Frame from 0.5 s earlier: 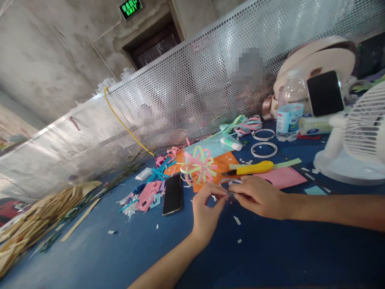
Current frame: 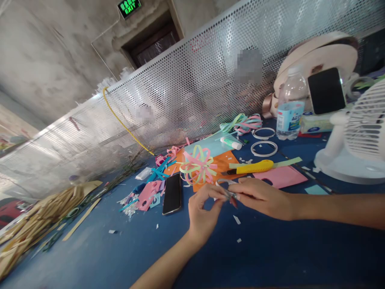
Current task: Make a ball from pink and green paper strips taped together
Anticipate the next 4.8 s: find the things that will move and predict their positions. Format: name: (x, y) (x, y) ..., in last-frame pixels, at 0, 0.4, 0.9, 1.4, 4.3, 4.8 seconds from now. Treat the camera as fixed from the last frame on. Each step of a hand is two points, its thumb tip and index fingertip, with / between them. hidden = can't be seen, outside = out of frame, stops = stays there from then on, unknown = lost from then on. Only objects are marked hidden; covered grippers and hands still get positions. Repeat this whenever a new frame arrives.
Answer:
thin roll of tape: (228, 188) (228, 176) (236, 194) stops
small white piece of tape: hidden hidden (229, 184) (226, 158) (179, 117) (178, 121)
left hand: (225, 197)/(225, 202) (230, 219)/(236, 223) (215, 186)/(224, 185) (179, 174)/(183, 178) unknown
right hand: (236, 197)/(237, 208) (235, 179)/(233, 189) (233, 182)/(238, 186) (235, 172)/(229, 165) (188, 136)/(192, 118) (187, 140)/(191, 122)

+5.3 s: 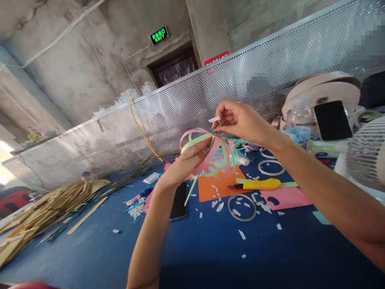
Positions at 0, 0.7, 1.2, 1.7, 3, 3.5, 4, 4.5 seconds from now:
pink and green paper strip ball: (209, 154) (216, 149) (219, 153) (214, 151) (211, 154) (209, 155) (205, 156) (204, 155)
small white piece of tape: (214, 120) (214, 124) (210, 126) (211, 119) hidden hidden hidden hidden
left hand: (210, 152)/(215, 140) (183, 141)/(187, 140) (203, 154)/(213, 144) (221, 148)/(224, 136) (214, 148)/(224, 146) (213, 150)/(225, 145) (207, 153)/(217, 150) (208, 149)/(218, 147)
right hand: (215, 131)/(222, 121) (222, 135)/(221, 126) (218, 136)/(216, 128) (213, 133)/(219, 120) (222, 135)/(223, 139) (221, 131)/(222, 138) (219, 131)/(222, 137) (217, 129)/(220, 136)

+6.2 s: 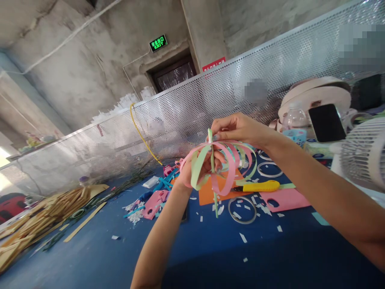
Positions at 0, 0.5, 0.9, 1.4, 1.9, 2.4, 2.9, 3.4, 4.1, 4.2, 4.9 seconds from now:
pink and green paper strip ball: (217, 166) (220, 165) (219, 166) (217, 172) (216, 172) (222, 170) (221, 175) (220, 174) (220, 178) (220, 178) (222, 176)
left hand: (212, 147)/(217, 157) (205, 158)/(208, 155) (193, 152)/(199, 145) (207, 153)/(209, 153) (206, 150)/(209, 153) (210, 152)/(209, 152) (209, 157)/(211, 155) (210, 157)/(210, 154) (206, 158)/(209, 158) (206, 158)/(209, 158) (206, 159)/(203, 145)
right hand: (213, 139)/(211, 141) (212, 143)/(213, 142) (212, 144)/(212, 142) (211, 150)/(210, 146) (212, 149)/(213, 147) (211, 146)/(211, 143) (210, 150)/(213, 148) (212, 149)/(213, 148) (207, 149)/(217, 150) (207, 149)/(217, 150) (214, 148)/(220, 150)

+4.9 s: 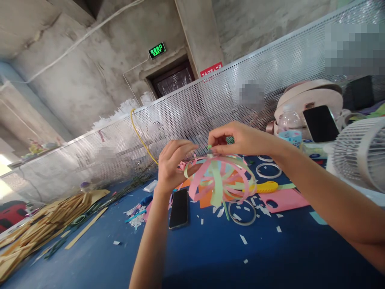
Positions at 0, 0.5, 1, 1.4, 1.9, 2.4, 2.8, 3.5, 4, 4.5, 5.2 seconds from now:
pink and green paper strip ball: (220, 178) (218, 180) (219, 177) (224, 177) (224, 181) (224, 184) (223, 186) (218, 195) (216, 195) stops
left hand: (203, 163)/(201, 149) (205, 159)/(206, 160) (206, 157)/(206, 158) (205, 157)/(208, 160) (194, 165)/(205, 162) (187, 157)/(198, 155) (202, 160)/(205, 160) (204, 161)/(203, 156) (202, 160)/(199, 156) stops
right hand: (211, 151)/(217, 153) (214, 153)/(209, 154) (212, 150)/(210, 150) (212, 147)/(209, 146) (217, 149)/(212, 151) (219, 150)/(213, 157) (218, 154)/(211, 157) (208, 158)/(206, 147) (207, 161)/(205, 152) (207, 163)/(205, 154) (206, 164)/(201, 152)

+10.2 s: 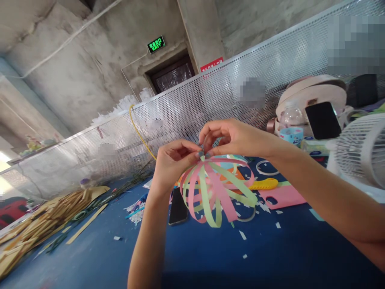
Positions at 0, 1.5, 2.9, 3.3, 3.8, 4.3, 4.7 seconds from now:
right hand: (208, 155)/(202, 146) (206, 158)/(207, 161) (207, 157)/(211, 161) (207, 157)/(210, 161) (209, 157)/(214, 159) (209, 158)/(212, 158) (208, 143)/(204, 144)

